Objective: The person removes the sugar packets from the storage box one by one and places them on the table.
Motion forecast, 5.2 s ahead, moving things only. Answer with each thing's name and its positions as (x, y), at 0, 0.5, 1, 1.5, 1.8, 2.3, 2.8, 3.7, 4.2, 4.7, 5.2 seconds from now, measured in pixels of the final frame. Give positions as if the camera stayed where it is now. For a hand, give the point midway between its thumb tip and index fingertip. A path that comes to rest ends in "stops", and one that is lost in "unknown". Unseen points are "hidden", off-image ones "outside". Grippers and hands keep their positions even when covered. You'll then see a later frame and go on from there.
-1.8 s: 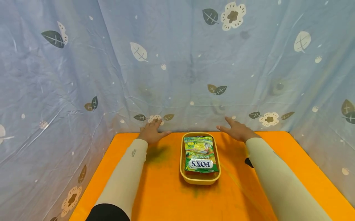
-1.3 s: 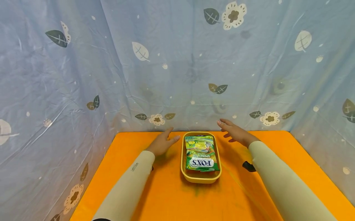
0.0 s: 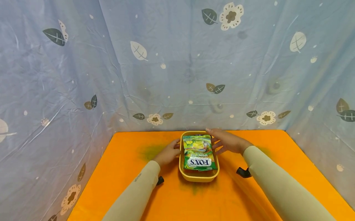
green Fox's candy packet: (199, 153) (197, 157) (198, 156) (199, 154) (204, 147) (212, 140) (221, 135) (234, 141) (234, 143) stops
right hand: (209, 131) (200, 143) unknown

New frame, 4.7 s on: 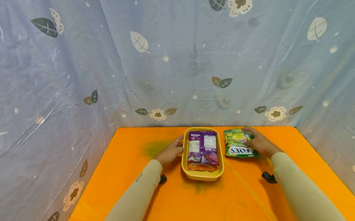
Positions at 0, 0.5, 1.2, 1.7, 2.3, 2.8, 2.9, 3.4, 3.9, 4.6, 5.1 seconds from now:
right hand: (245, 135) (250, 136) (258, 135) (256, 133) (236, 132) (225, 129) (223, 129) (215, 133) (205, 135) stops

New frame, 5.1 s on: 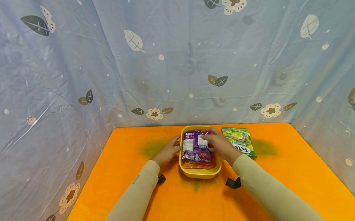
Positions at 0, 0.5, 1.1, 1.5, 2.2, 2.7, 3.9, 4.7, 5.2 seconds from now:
purple candy packet: (197, 146) (197, 147) (197, 149) (197, 150) (196, 151) (196, 149) (204, 144) (216, 139) (225, 135)
right hand: (203, 133) (203, 134) (198, 140) (194, 144) (192, 149) (194, 147) (205, 139) (217, 134) (226, 130)

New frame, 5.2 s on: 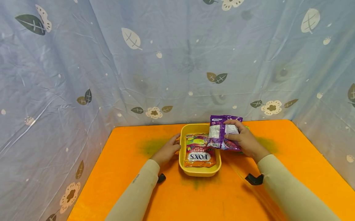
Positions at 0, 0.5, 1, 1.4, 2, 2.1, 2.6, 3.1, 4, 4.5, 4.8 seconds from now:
purple candy packet: (225, 133) (235, 133) (247, 133) (256, 134) (267, 137) (268, 138) (270, 142) stops
right hand: (226, 129) (237, 128) (249, 128) (257, 129) (268, 132) (269, 134) (270, 137) (274, 135) (277, 127) (259, 123) (246, 123)

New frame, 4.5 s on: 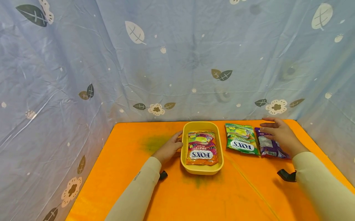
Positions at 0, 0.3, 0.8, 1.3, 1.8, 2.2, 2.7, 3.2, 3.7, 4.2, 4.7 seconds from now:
right hand: (264, 122) (250, 122) (234, 124) (220, 126) (209, 130) (204, 132) (202, 136) (201, 138) (201, 137) (202, 136) (204, 134)

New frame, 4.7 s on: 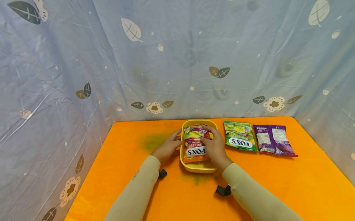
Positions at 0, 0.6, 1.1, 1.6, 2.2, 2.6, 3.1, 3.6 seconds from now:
orange Fox's Fruits candy packet: (198, 144) (201, 139) (207, 137) (219, 135) (239, 140) (244, 149) (244, 163) (243, 170)
right hand: (203, 132) (207, 127) (216, 125) (230, 123) (252, 128) (256, 136) (254, 150) (253, 157)

